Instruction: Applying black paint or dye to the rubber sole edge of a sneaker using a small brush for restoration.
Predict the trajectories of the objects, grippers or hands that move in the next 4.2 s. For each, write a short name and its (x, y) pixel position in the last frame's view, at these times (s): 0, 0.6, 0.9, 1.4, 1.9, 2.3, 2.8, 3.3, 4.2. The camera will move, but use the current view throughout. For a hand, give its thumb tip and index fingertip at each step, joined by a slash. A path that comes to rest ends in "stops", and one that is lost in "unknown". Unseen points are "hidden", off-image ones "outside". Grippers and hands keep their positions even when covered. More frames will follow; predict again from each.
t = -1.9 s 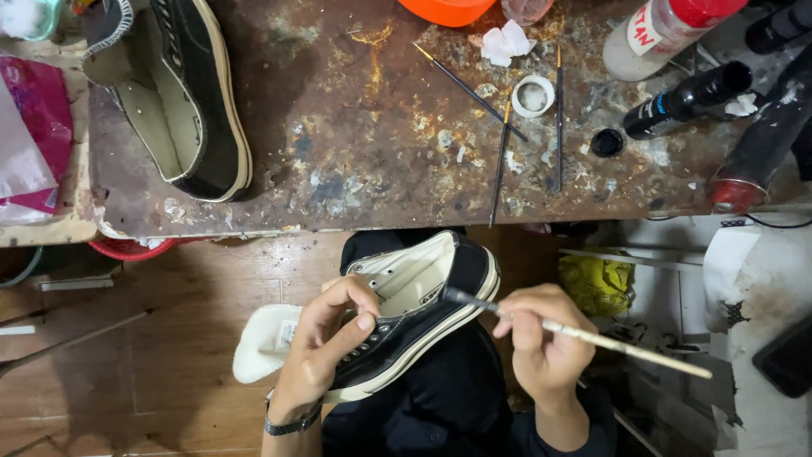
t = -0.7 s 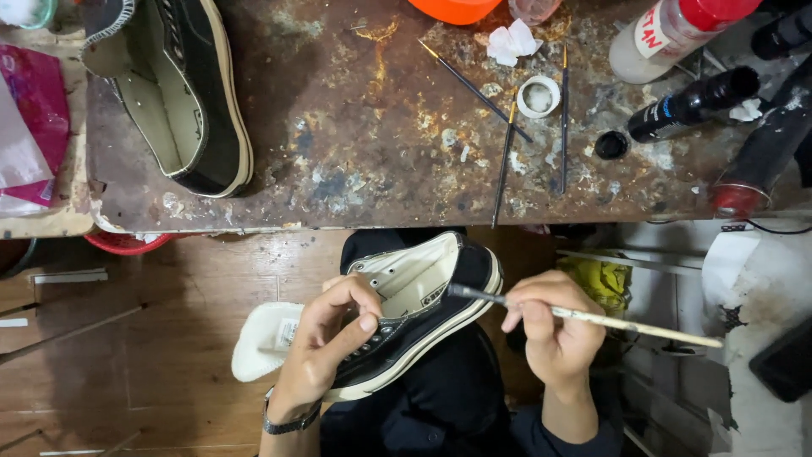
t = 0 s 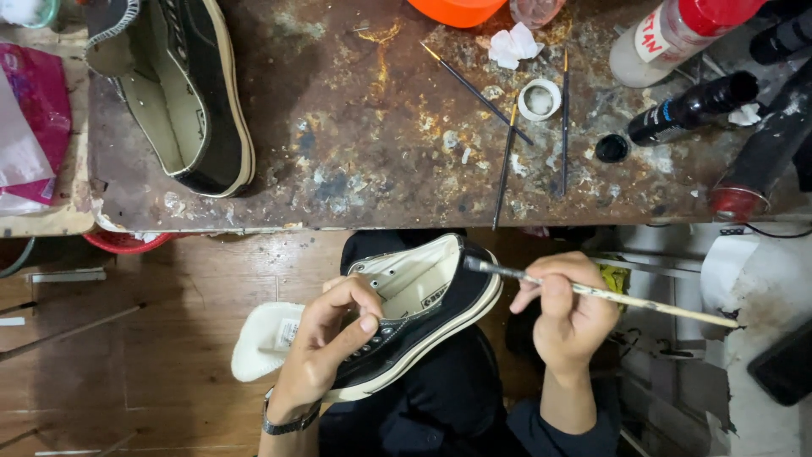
long pale-handled paintbrush: (600, 293) (586, 341) (576, 355) (579, 361) (511, 398) (504, 403) (554, 394) (589, 344) (513, 395)
right hand: (553, 275)/(534, 275) (536, 321)/(515, 315) (526, 331)/(509, 326) (523, 331)/(506, 324) (476, 373)/(467, 352) (472, 374)/(461, 358) (499, 350)/(490, 335) (525, 304)/(515, 289) (480, 364)/(475, 341)

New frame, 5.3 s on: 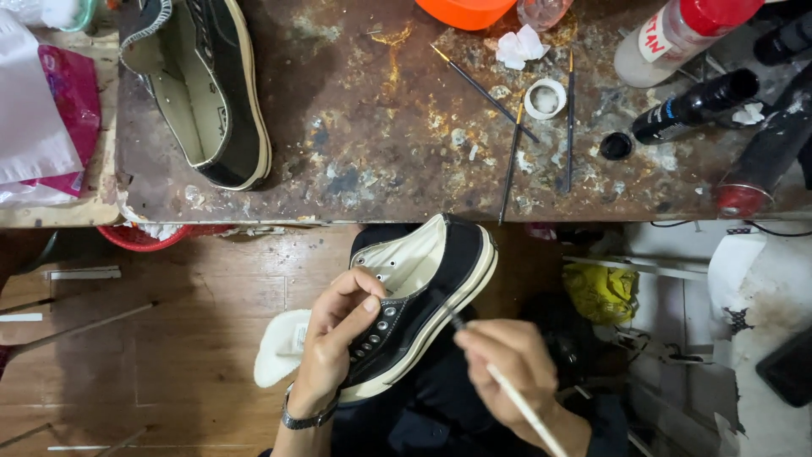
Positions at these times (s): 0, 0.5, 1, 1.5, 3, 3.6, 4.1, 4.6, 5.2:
black low-top canvas sneaker: (402, 311) (387, 323) (387, 328) (386, 338) (408, 286) stops
long pale-handled paintbrush: (501, 381) (721, 370) (731, 375) (733, 383) (752, 169) (740, 148) (690, 242) (570, 292) (572, 300)
left hand: (376, 300)/(380, 304) (421, 355)/(430, 367) (427, 358)/(436, 369) (394, 346)/(401, 355) (379, 295)/(385, 297) (384, 297)/(389, 298) (389, 290)/(392, 293) stops
right hand: (475, 359)/(465, 335) (730, 371)/(707, 350) (743, 374)/(726, 355) (748, 385)/(717, 359) (708, 149)/(690, 152) (689, 131)/(674, 142) (670, 233)/(651, 236) (519, 282)/(504, 282) (515, 284)/(503, 285)

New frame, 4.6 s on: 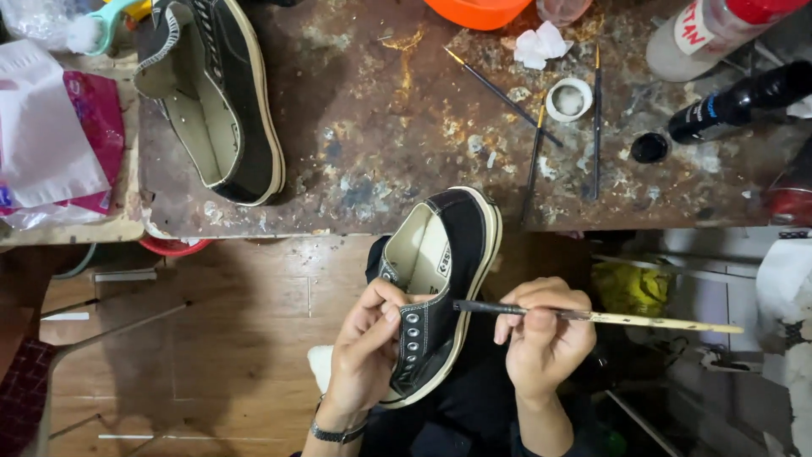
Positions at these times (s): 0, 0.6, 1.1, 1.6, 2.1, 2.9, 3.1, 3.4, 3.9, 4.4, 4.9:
long pale-handled paintbrush: (596, 317) (598, 326) (596, 323) (599, 303) (548, 388) (518, 399) (526, 395) (532, 395) (542, 400) (575, 402) (593, 380)
right hand: (540, 305)/(524, 303) (535, 307)/(522, 306) (532, 309)/(521, 305) (542, 290)/(531, 290) (507, 359)/(502, 338) (493, 381)/(494, 360) (494, 375)/(494, 356) (491, 371)/(484, 350) (498, 372)/(491, 351) (506, 367)/(499, 346) (522, 344)/(514, 322)

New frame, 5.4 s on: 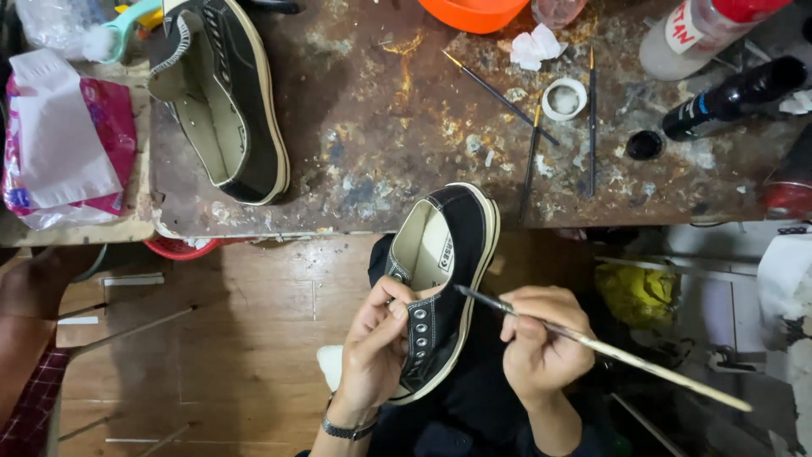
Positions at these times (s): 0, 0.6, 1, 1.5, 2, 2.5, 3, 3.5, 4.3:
long pale-handled paintbrush: (599, 347) (587, 365) (635, 339) (795, 175) (783, 162) (709, 286) (592, 327) (588, 318) (560, 382)
right hand: (524, 324)/(511, 312) (514, 331)/(507, 318) (583, 302)/(574, 302) (744, 156)/(728, 158) (725, 144)/(710, 146) (666, 271)/(634, 274) (517, 312)/(501, 313) (512, 308)/(504, 302) (494, 350)/(483, 334)

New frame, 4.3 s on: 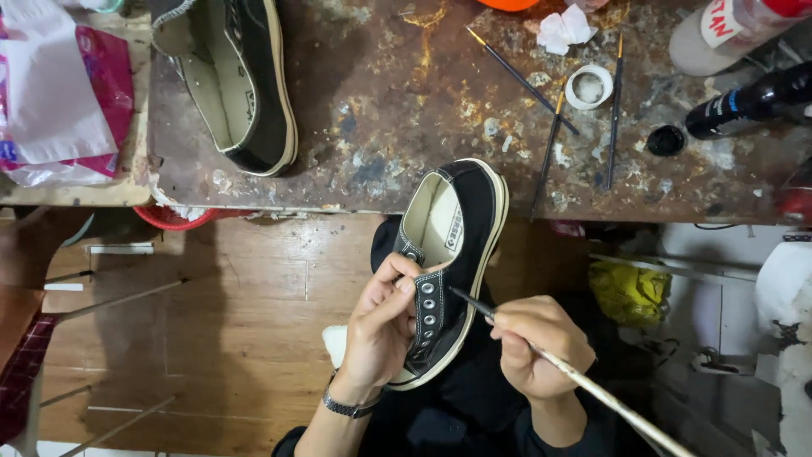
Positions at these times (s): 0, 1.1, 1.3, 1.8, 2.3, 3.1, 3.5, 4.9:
long pale-handled paintbrush: (574, 374) (569, 395) (591, 374) (572, 380) (576, 382) (583, 376) (576, 380) (602, 377)
left hand: (412, 280)/(415, 287) (406, 278)/(407, 286) (413, 282)/(415, 290) (421, 287)/(423, 297) (422, 288)/(424, 297) (426, 290)/(428, 297) (425, 289)/(426, 298) (418, 287)/(421, 294)
right hand: (507, 339)/(495, 323) (509, 357)/(498, 341) (521, 337)/(509, 316) (508, 339)/(492, 323) (514, 347)/(498, 327) (519, 336)/(504, 317) (517, 339)/(502, 320) (532, 327)/(510, 323)

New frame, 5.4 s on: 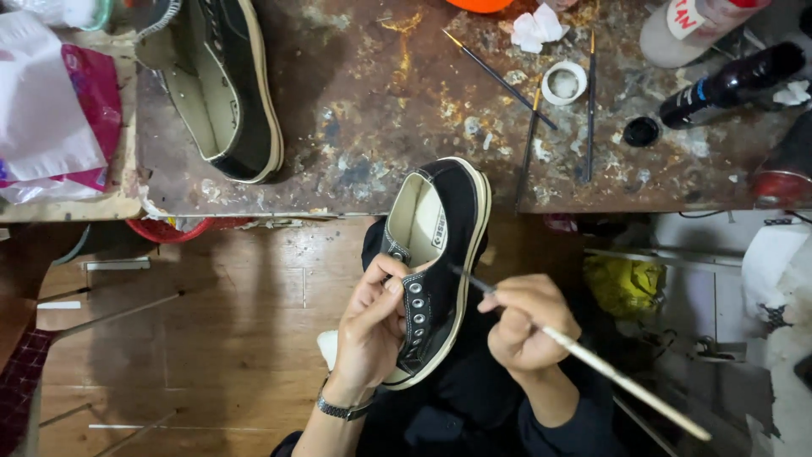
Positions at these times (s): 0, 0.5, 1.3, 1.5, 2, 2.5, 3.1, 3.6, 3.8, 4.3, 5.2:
long pale-handled paintbrush: (577, 349) (574, 342) (554, 389) (557, 385) (578, 343) (595, 300) (753, 257) (769, 174) (763, 163) (778, 207) (584, 347)
right hand: (518, 308)/(505, 297) (512, 304)/(496, 297) (493, 350)/(486, 338) (500, 336)/(487, 336) (516, 308)/(502, 295) (531, 270)/(516, 270) (713, 238)/(683, 235) (731, 149)/(705, 150) (719, 140)/(697, 141) (741, 184)/(723, 182) (505, 315)/(499, 307)

